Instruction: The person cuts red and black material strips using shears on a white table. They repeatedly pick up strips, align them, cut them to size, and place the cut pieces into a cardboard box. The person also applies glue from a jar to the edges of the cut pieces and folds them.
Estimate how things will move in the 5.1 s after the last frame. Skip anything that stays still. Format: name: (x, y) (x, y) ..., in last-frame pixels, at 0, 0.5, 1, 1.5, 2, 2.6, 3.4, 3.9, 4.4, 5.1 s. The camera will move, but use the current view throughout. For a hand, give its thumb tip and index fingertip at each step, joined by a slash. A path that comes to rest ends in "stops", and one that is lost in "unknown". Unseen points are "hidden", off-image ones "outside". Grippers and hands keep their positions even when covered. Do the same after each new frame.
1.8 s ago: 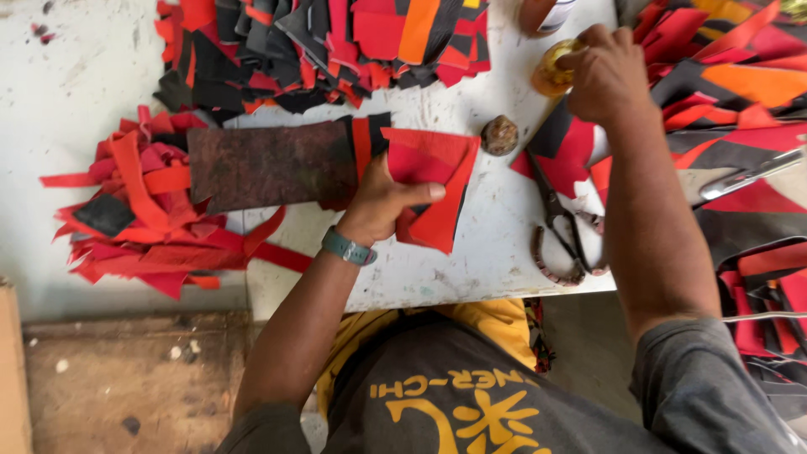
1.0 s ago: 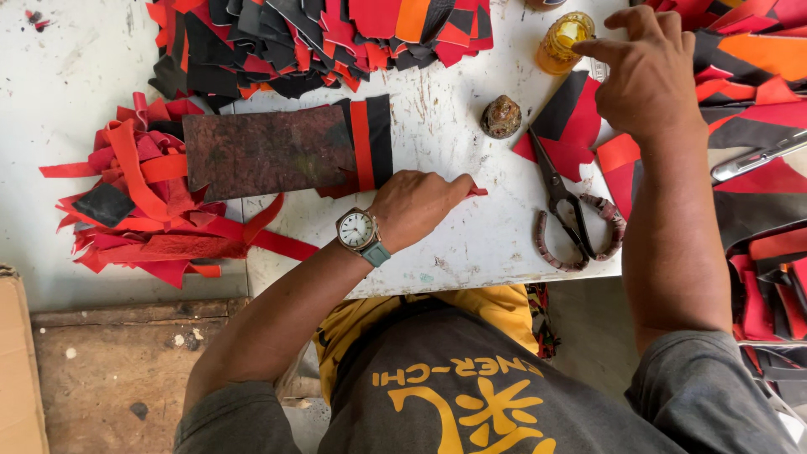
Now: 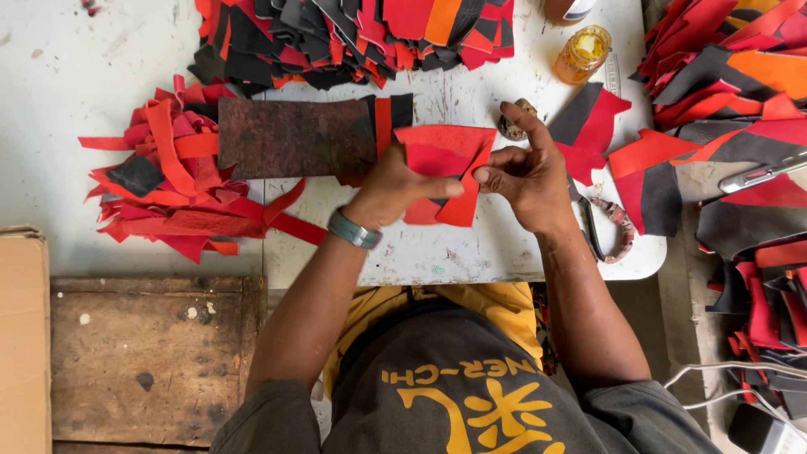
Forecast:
red leather patchwork pieces: (445, 170) (442, 174) (447, 184) (449, 186) (475, 209) (432, 178) (432, 182) (432, 178) (435, 185) (435, 175)
left hand: (459, 183)/(459, 148) (456, 170)/(448, 163) (464, 181)/(459, 157) (465, 191)/(457, 168) (456, 198)/(453, 204) (441, 183)/(451, 154) (440, 183)/(449, 152) (440, 180)/(450, 152) (442, 191)/(454, 155) (445, 180)/(457, 146)
right hand: (477, 171)/(506, 108) (481, 166)/(519, 105) (486, 157)/(500, 96) (497, 155)/(492, 111) (541, 157)/(567, 99) (526, 225)/(501, 155) (492, 214)/(480, 150) (482, 229)/(474, 175) (488, 188)/(493, 127) (483, 252)/(476, 195)

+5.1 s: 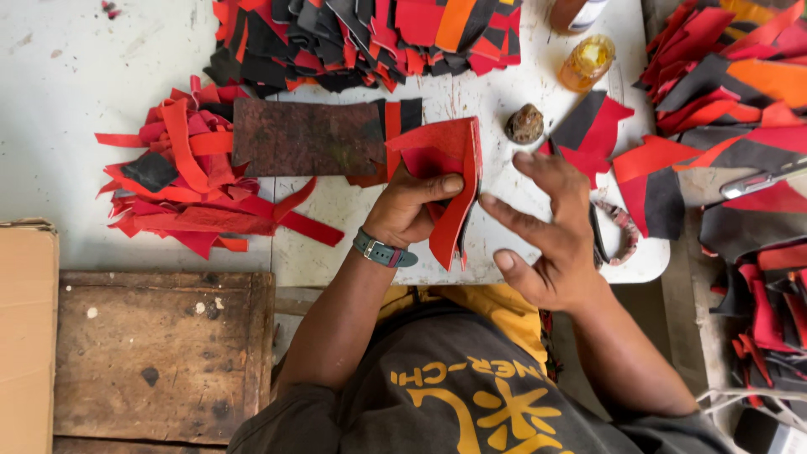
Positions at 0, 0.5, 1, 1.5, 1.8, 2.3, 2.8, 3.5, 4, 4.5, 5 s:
red leather patchwork pieces: (444, 177) (425, 181) (433, 180) (463, 162) (458, 163) (460, 140) (438, 136) (429, 130) (433, 145) (438, 135) (444, 127)
left hand: (455, 181)/(466, 149) (436, 190)/(438, 165) (443, 188)/(446, 166) (469, 169)/(477, 142) (466, 167)/(474, 142) (474, 153)/(471, 120) (468, 172)/(465, 138) (460, 164)/(460, 134) (459, 171)/(456, 143) (464, 165)/(465, 140) (464, 157)/(469, 132)
right hand: (493, 249)/(486, 194) (596, 106)/(609, 65) (587, 108)/(602, 71) (535, 204)/(528, 156) (514, 224)/(503, 174) (495, 198)/(542, 121) (500, 204)/(534, 130) (584, 157)/(601, 115) (576, 111)/(591, 76) (594, 138)/(603, 105) (511, 238)/(500, 191)

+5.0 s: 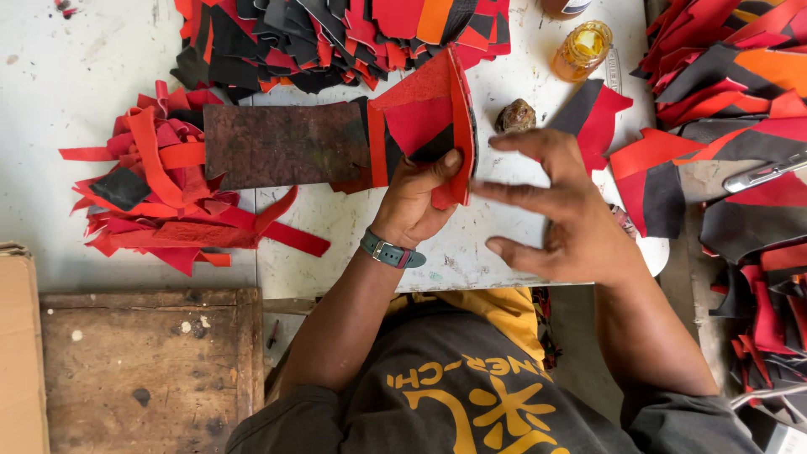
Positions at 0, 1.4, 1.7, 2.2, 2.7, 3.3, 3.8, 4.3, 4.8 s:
red leather patchwork pieces: (429, 124) (438, 149) (447, 160) (427, 141) (423, 137) (417, 133) (439, 168) (446, 188) (404, 168)
left hand: (452, 156)/(456, 127) (457, 190)/(464, 152) (460, 203)/(473, 164) (450, 180)/(458, 148) (444, 172)/(448, 138) (446, 175)/(446, 141) (458, 213)/(466, 174) (452, 229)/(467, 189) (424, 200)/(423, 171)
right hand: (502, 245)/(489, 198) (501, 230)/(497, 164) (508, 212)/(510, 142) (483, 254)/(484, 195) (481, 267)/(496, 224) (480, 291)/(490, 245) (498, 240)/(504, 171) (504, 214)/(502, 143) (504, 120)/(516, 81)

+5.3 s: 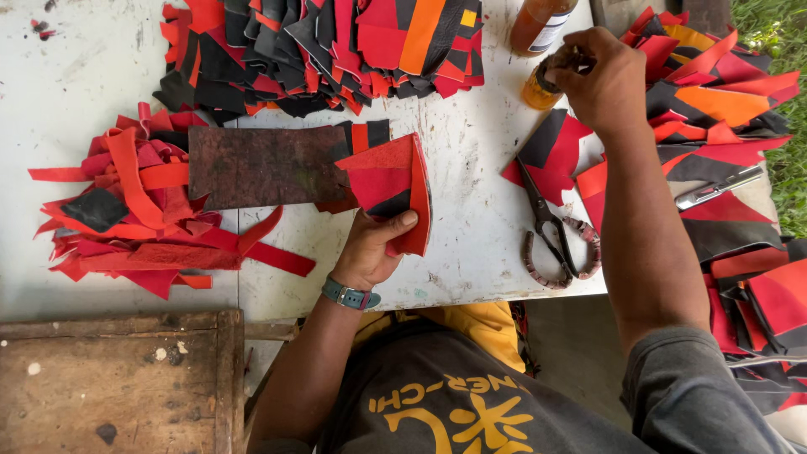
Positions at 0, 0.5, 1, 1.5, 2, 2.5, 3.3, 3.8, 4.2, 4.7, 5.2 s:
red leather patchwork pieces: (388, 187) (406, 181) (426, 191) (428, 199) (467, 190) (474, 188) (496, 166) (511, 141) (558, 170) (537, 176) (532, 188)
crusty brown jar lid: (564, 66) (554, 66) (546, 72) stops
dark brown rectangular template: (269, 166) (269, 166) (269, 166) (269, 166) (272, 164) (221, 164) outside (343, 174) (387, 199) stops
pile of red leather strips: (141, 206) (141, 206) (141, 206) (141, 206) (141, 206) (141, 206) (141, 206) (141, 206) (141, 206) (195, 204) (269, 195)
left hand: (410, 216)/(407, 191) (431, 211)/(422, 178) (441, 225)/(446, 200) (448, 227)/(446, 206) (237, 161)/(168, 134) (137, 166)/(94, 162) outside (240, 191)/(221, 181) (31, 168)/outside (178, 159)/(156, 144) (242, 153)/(222, 134)
right hand: (560, 72)/(574, 46) (540, 77)/(575, 49) (474, 197)/(480, 109) (476, 215)/(481, 145) (476, 196)/(498, 134) (484, 194)/(505, 133) (510, 178)/(527, 124) (525, 154)/(529, 123) (572, 188)/(594, 144) (548, 196)/(577, 138) (540, 198)/(575, 142)

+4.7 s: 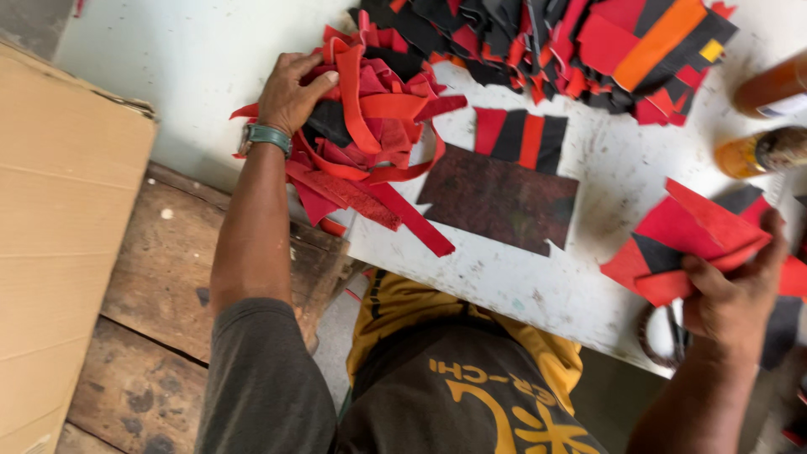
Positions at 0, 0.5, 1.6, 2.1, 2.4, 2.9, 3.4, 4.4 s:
red leather patchwork pieces: (683, 242) (672, 252) (666, 244) (684, 247) (682, 243) (643, 233) (601, 226) (481, 161)
black and red striped patchwork piece: (520, 139) (520, 139) (522, 142) (522, 138) (548, 139) (573, 200) (548, 219) (406, 137)
pile of red leather strips: (356, 132) (426, 152) (434, 158) stops
left hand: (336, 78)/(320, 54) (397, 95)/(383, 69) (538, 121)/(537, 111) (524, 139)/(534, 109) (564, 109)/(557, 94) (602, 155)/(616, 133) (571, 193)/(581, 173) (405, 112)/(396, 80)
right hand: (687, 268)/(756, 223) (679, 267)/(751, 227) (672, 260)/(757, 209) (691, 263)/(781, 219) (688, 257)/(780, 213) (649, 246)/(733, 191) (609, 208)/(636, 169) (579, 226)/(684, 137)

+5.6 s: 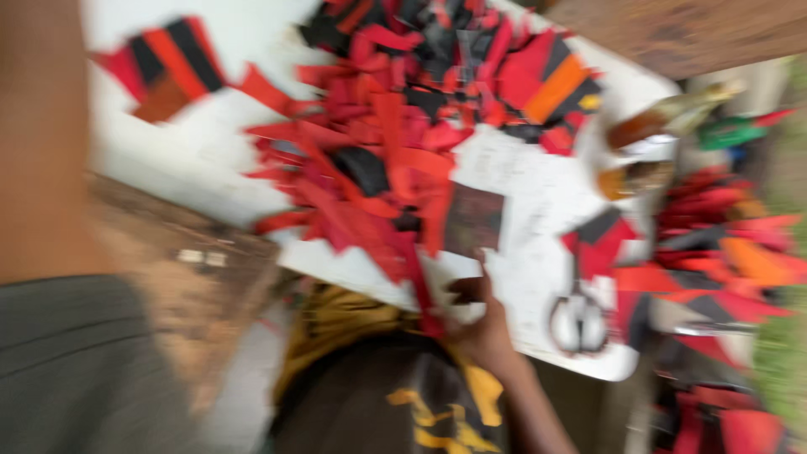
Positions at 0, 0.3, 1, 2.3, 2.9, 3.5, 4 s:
dark brown rectangular template: (472, 219) (472, 219) (455, 218) (520, 244) (523, 254) (525, 246) (539, 268)
black and red striped patchwork piece: (164, 67) (164, 67) (164, 67) (152, 24) (146, 2) (158, 3) (158, 3)
pile of red leather strips: (359, 170) (359, 170) (361, 158) (352, 160) (352, 160) (321, 135) (310, 140)
right hand: (436, 310)/(480, 250) (418, 320)/(450, 254) (456, 233)/(499, 160) (556, 267)/(609, 229) (558, 272)/(611, 236) (559, 270)/(625, 240) (569, 294)/(636, 269)

